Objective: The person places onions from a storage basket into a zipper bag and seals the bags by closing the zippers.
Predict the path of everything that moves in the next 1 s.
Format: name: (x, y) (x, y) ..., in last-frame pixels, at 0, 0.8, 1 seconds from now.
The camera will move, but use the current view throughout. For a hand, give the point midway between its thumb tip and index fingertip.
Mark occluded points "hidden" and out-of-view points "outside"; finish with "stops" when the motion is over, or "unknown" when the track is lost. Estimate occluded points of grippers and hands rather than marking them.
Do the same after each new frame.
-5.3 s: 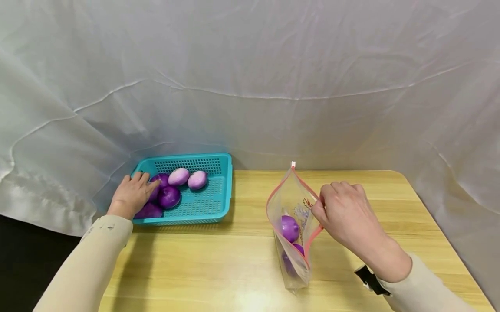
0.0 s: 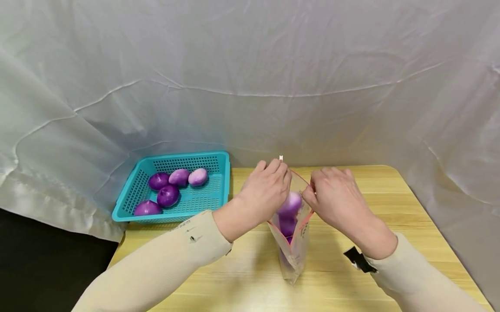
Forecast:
purple and white onion: (291, 205) (290, 225) (290, 225)

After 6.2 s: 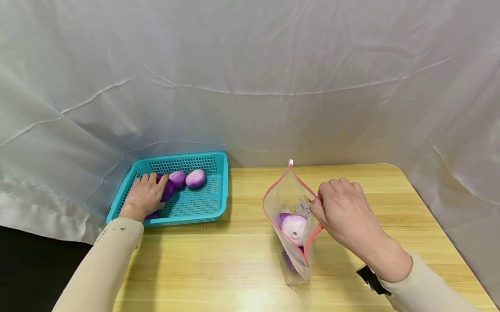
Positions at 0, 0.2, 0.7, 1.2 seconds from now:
dark purple onion with pale end: (166, 191) (167, 187) (170, 178) hidden
left hand: (168, 189) (169, 187) (171, 179) unknown

